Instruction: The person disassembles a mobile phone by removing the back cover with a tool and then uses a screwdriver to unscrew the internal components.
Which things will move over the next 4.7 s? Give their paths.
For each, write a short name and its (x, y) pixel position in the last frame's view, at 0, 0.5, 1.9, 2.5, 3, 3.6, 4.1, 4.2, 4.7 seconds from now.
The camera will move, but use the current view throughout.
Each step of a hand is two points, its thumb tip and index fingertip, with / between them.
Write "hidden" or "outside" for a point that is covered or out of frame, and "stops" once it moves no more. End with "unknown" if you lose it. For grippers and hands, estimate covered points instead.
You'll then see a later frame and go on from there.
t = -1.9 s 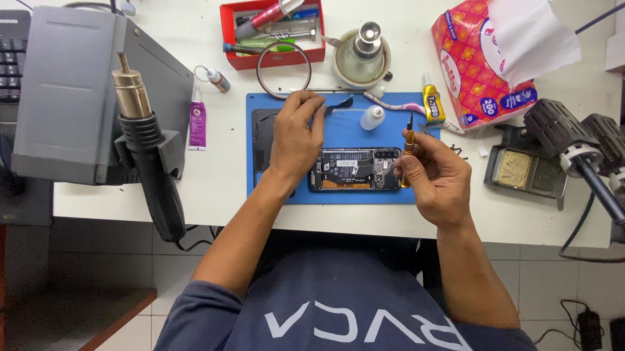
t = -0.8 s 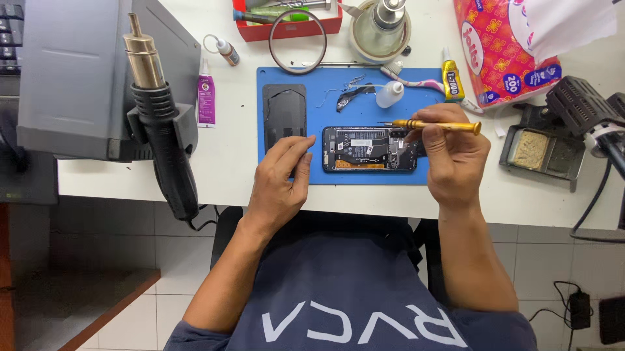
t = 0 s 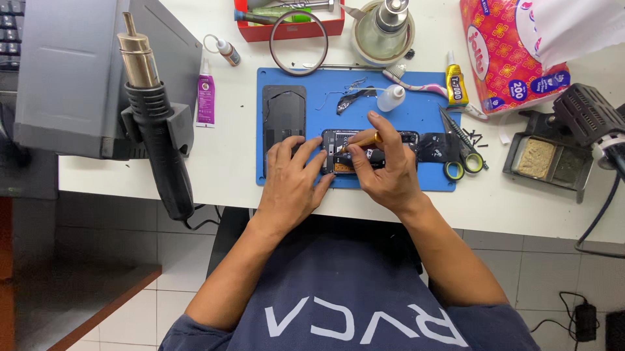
left hand: (330, 174)/(325, 153) (330, 174)/(328, 154) (328, 163)/(328, 140) (326, 166)/(330, 142) (332, 163)/(332, 151) (336, 163)/(332, 154) (331, 175)/(325, 157) (331, 177)/(326, 158) (330, 172)/(327, 154)
right hand: (353, 147)/(372, 112) (325, 153)/(321, 132) (342, 160)/(346, 156) (339, 156)/(342, 149) (334, 156)/(335, 148) (336, 161)/(335, 149) (339, 156)/(342, 151) (336, 162)/(342, 150) (336, 155)/(341, 150)

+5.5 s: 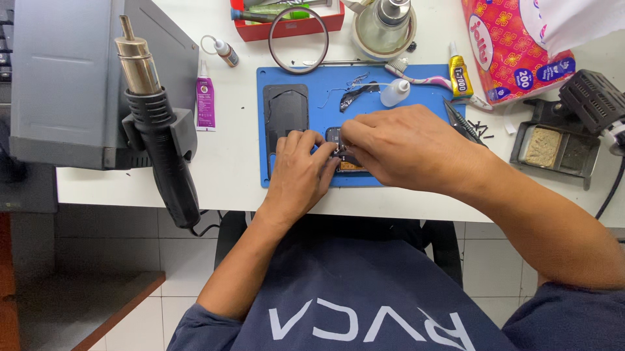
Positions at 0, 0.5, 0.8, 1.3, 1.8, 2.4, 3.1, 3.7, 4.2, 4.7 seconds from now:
left hand: (335, 160)/(334, 150) (324, 123)/(321, 124) (320, 119)/(324, 120) (328, 136)/(328, 130) (328, 135)/(328, 134) (348, 140)/(332, 131) (341, 154)/(329, 132) (341, 154)/(324, 135) (336, 148)/(326, 134) (327, 144)/(325, 134)
right hand: (353, 147)/(356, 143) (369, 120)/(377, 124) (369, 122)/(376, 126) (362, 123)/(372, 123) (345, 114)/(349, 121) (343, 128)/(342, 120) (349, 129)/(351, 119) (347, 123)/(348, 118) (348, 125)/(349, 123) (349, 125)/(353, 117)

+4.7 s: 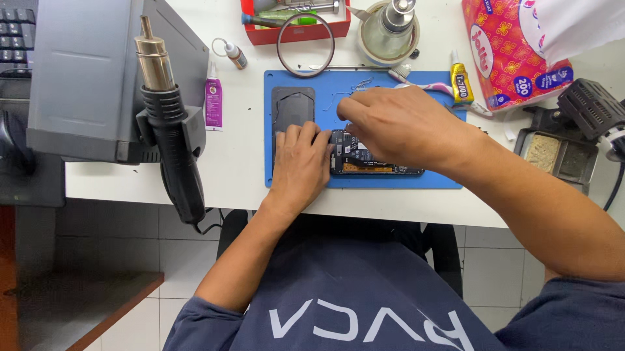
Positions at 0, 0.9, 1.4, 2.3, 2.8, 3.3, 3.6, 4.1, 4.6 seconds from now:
gold precision screwdriver: hidden (359, 122) (368, 109) (372, 115) (355, 120) (349, 125) stops
left hand: (330, 146)/(329, 136) (341, 134)/(337, 131) (336, 121)/(331, 122) (338, 129)/(332, 124) (335, 150)/(329, 135) (334, 151)/(327, 135) (334, 151)/(328, 136) (334, 151)/(329, 133) (334, 150)/(333, 133)
right hand: (352, 127)/(356, 120) (360, 122)/(367, 118) (373, 105)/(379, 103) (372, 111)/(370, 105) (357, 118)/(355, 112) (353, 126)/(352, 120) (353, 125)/(360, 121) (352, 123)/(358, 119) (349, 128)/(350, 123)

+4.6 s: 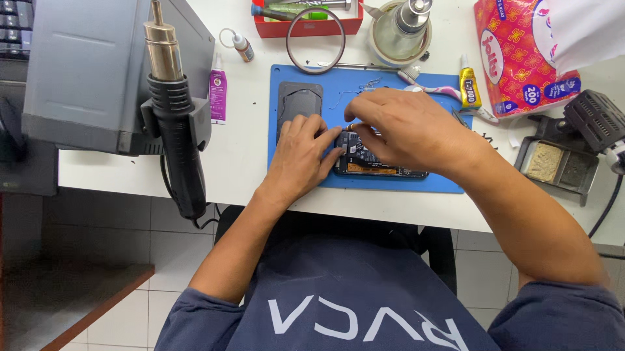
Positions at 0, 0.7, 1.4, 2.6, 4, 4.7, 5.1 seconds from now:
gold precision screwdriver: (354, 127) hidden hidden hidden (385, 125) (374, 136) (359, 141)
left hand: (340, 150)/(340, 132) (351, 129)/(341, 129) (329, 144)/(333, 133) (330, 147)/(334, 138) (349, 132)/(345, 134) (342, 163)/(335, 142) (341, 150)/(337, 150)
right hand: (358, 128)/(360, 123) (345, 116)/(351, 112) (353, 126)/(354, 125) (353, 124)/(351, 119) (385, 121)/(382, 119) (368, 138)/(371, 133) (367, 142)/(373, 140)

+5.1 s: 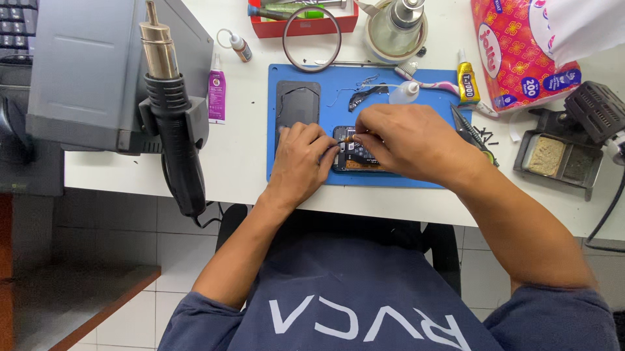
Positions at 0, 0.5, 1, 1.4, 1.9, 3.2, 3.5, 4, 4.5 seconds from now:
gold precision screwdriver: (355, 137) hidden hidden hidden hidden hidden hidden (345, 122) (345, 121)
left hand: (338, 147)/(334, 146) (331, 159)/(325, 162) (318, 135)/(319, 132) (332, 149)/(329, 146) (337, 142)/(338, 139) (324, 145)/(340, 137) stops
right hand: (363, 137)/(369, 135) (351, 131)/(357, 131) (344, 140)/(341, 143) (340, 144)/(331, 136) (329, 133)/(338, 127) (333, 133)/(327, 114) (341, 130)/(331, 115) (342, 128)/(336, 110) (342, 128)/(337, 103)

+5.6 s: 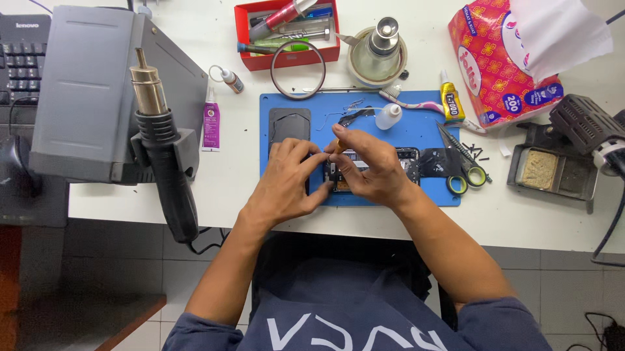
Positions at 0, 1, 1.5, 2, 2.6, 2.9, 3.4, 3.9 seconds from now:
gold precision screwdriver: (339, 145) (357, 144) (353, 146) (342, 153) hidden hidden hidden (333, 157)
left hand: (329, 183)/(330, 161) (326, 165)/(325, 163) (326, 159)/(327, 155) (318, 171)/(323, 164) (328, 176)/(337, 161) (333, 175)/(325, 175) (342, 189)/(331, 155) (331, 194)/(320, 163)
right hand: (332, 157)/(331, 128) (352, 148)/(367, 115) (350, 148)/(360, 117) (335, 158)/(337, 132) (324, 173)/(314, 163) (317, 174)/(315, 156) (329, 164)/(320, 148) (326, 166)/(327, 137)

